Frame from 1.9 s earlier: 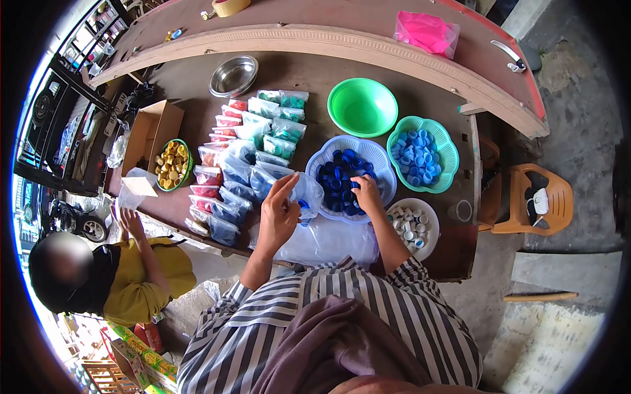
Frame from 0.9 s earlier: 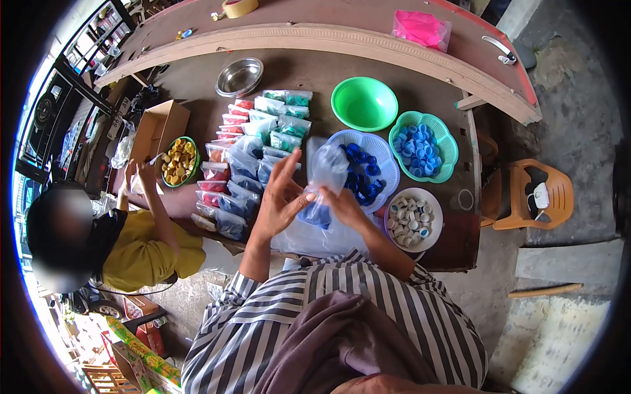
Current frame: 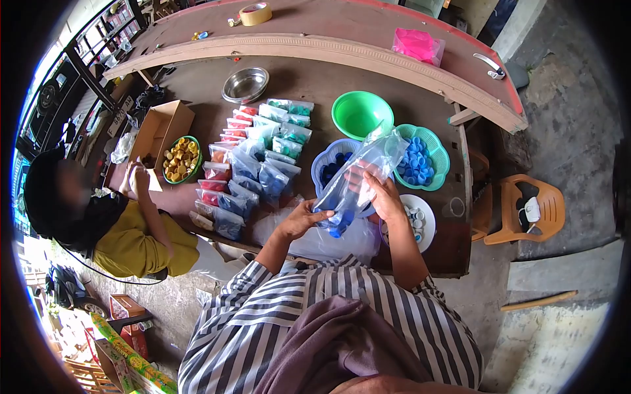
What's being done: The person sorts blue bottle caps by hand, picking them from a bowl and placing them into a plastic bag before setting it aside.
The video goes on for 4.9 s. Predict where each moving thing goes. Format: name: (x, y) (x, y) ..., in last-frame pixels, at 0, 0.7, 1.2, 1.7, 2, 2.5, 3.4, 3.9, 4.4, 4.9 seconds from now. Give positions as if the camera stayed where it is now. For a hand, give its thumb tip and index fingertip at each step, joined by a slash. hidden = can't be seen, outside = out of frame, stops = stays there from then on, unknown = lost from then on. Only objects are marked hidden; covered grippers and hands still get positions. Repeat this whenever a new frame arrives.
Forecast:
clear plastic bag of blue caps: (357, 183) (335, 184) (322, 201) (323, 188) (330, 191) (331, 199) (320, 197) (313, 196) (307, 187) (329, 185)
dark blue bottle cap: hidden hidden hidden (355, 196) (357, 179) (332, 183) hidden hidden hidden hidden
dark blue bottle cap: hidden hidden hidden hidden hidden hidden hidden hidden (351, 193) (329, 183)
left hand: (332, 214)/(334, 206) (312, 213)/(314, 207) (323, 191)/(320, 174) (313, 184)/(316, 180) (320, 185)/(326, 173) (317, 194)/(328, 175) unknown
right hand: (365, 173)/(357, 162) (346, 184)/(332, 177) (312, 223)/(309, 206) (354, 198)/(354, 192) (354, 185)/(357, 174) (334, 203)/(332, 186) (355, 181)/(362, 171) (358, 178)/(360, 171) (349, 196)/(350, 191) (342, 184)/(342, 167)

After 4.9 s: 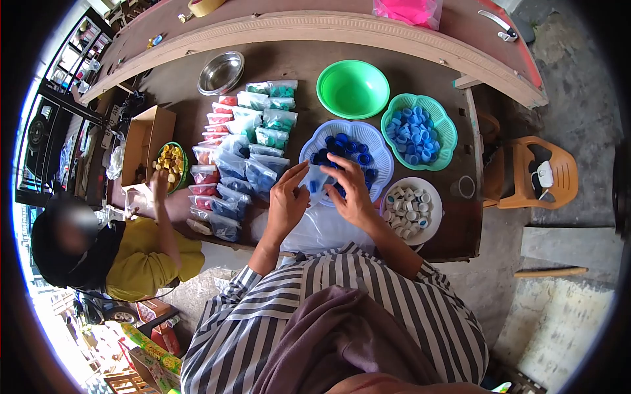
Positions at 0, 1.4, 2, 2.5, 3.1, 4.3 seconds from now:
clear plastic bag of blue caps: (314, 189) (348, 187) (347, 188) (345, 186) (305, 212) (294, 204)
left hand: (303, 189)/(308, 168) (332, 233)/(335, 210) (330, 224)/(336, 217) (334, 220)/(339, 208) (304, 200)/(291, 183) (289, 193)/(282, 186)
right hand: (329, 186)/(325, 169) (360, 169)/(346, 162) (365, 170)/(349, 162) (363, 176)/(346, 166) (315, 208)/(308, 199) (357, 182)/(357, 179)

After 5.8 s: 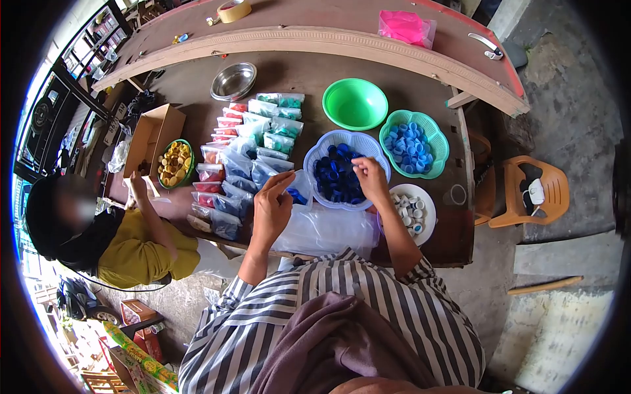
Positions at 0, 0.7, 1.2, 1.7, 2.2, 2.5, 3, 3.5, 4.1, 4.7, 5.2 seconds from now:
clear plastic bag of blue caps: (300, 195) (316, 182) (309, 183) (317, 190) (338, 187) (348, 205) (350, 203) (344, 200) (339, 203) (338, 201) (340, 194)
dark blue bottle cap: hidden (337, 157) (300, 188) hidden hidden hidden hidden hidden hidden hidden hidden
left hand: (285, 195)/(293, 176) (303, 182)/(312, 163) (293, 186)/(301, 168) (324, 206)/(302, 156) (335, 230)/(329, 191) (331, 222)/(334, 224) (338, 219)/(341, 215) (329, 198)/(333, 203) (315, 227)/(326, 218) (322, 213)/(318, 212) (325, 206)/(322, 210)
right hand: (354, 168)/(354, 162) (343, 163)/(345, 159) (325, 184)/(322, 166) (318, 202)/(320, 197) (339, 200)/(340, 191) (354, 200)/(355, 188) (360, 198)/(357, 197) (359, 197)/(358, 190) (345, 230)/(345, 222) (349, 215)/(352, 215) (346, 205)/(352, 189)

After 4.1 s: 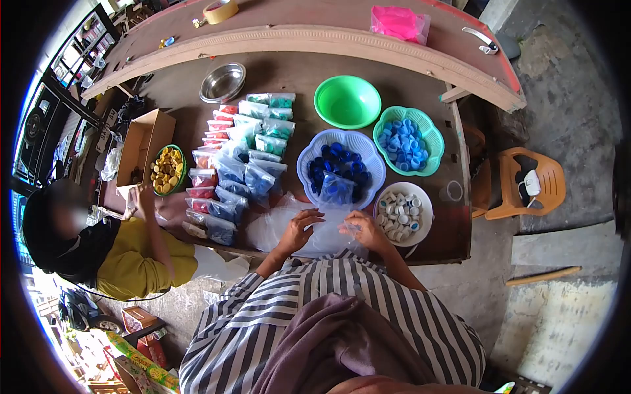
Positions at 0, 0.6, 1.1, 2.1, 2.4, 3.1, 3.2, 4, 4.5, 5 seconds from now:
clear plastic bag of blue caps: (334, 205) (333, 202) (335, 194) (340, 189) (342, 184) (342, 183) (342, 181) (328, 169) (254, 213) (261, 212)
left hand: (311, 229)/(322, 220) (318, 215)/(314, 214) (321, 208)/(318, 211) (325, 220)/(330, 200) (327, 202)/(328, 197) (334, 190)/(328, 173) (334, 190)/(336, 174) (314, 173)/(317, 171) (245, 211)/(248, 207) (250, 206)/(254, 203)
right hand: (342, 232)/(341, 224) (346, 216)/(348, 216) (342, 206)/(347, 190) (350, 221)/(342, 204) (352, 205)/(349, 196) (356, 188)/(359, 184) (356, 188)/(358, 185) (349, 196)/(351, 180) (291, 232)/(291, 204) (300, 246)/(292, 215)

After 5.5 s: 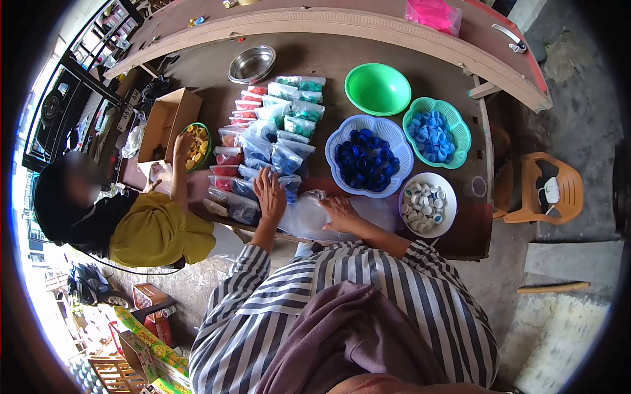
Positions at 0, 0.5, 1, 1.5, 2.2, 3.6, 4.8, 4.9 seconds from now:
clear plastic bag: hidden hidden hidden (333, 214) (339, 214) (351, 184) (356, 211) (357, 211)
left hand: (281, 187)/(276, 173) (299, 187)/(271, 176) (299, 180)/(268, 170) (298, 201)/(279, 178) (334, 220)/(325, 189) (320, 181)/(306, 161) (350, 205)/(345, 198) (344, 205)/(343, 199)
right hand: (324, 229)/(320, 201) (324, 227)/(320, 200) (321, 225)/(320, 190) (351, 224)/(348, 205) (366, 214)/(365, 211) (391, 191)/(390, 189) (366, 206)/(370, 194) (373, 207)/(375, 192)

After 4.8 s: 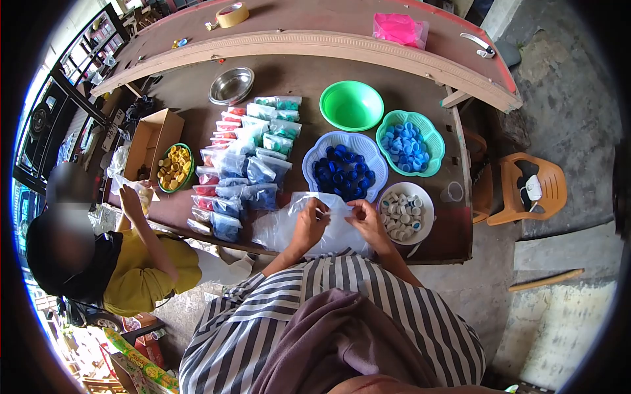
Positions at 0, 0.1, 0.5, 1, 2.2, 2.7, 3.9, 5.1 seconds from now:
clear plastic bag: (334, 223) (335, 222) (332, 225) (318, 215) (322, 210) (316, 207) (322, 211) (320, 191)
dark blue bottle cap: hidden hidden hidden (351, 183) (320, 208) (312, 211) hidden hidden
dark blue bottle cap: hidden hidden hidden hidden hidden (352, 173) (328, 212) (315, 187)
left hand: (328, 218)/(322, 211) (322, 217)/(321, 212) (322, 218)/(327, 211) (305, 211)/(312, 194) (312, 211)/(320, 188) (304, 212)/(311, 187) (313, 212)/(321, 190) (303, 195)/(315, 170)
right hand: (343, 217)/(347, 206) (350, 218)/(351, 204) (341, 226)/(342, 209) (349, 185)/(350, 179) (326, 213)/(332, 208) (354, 177)/(351, 171) (326, 214)/(334, 208) (342, 180)/(347, 174)

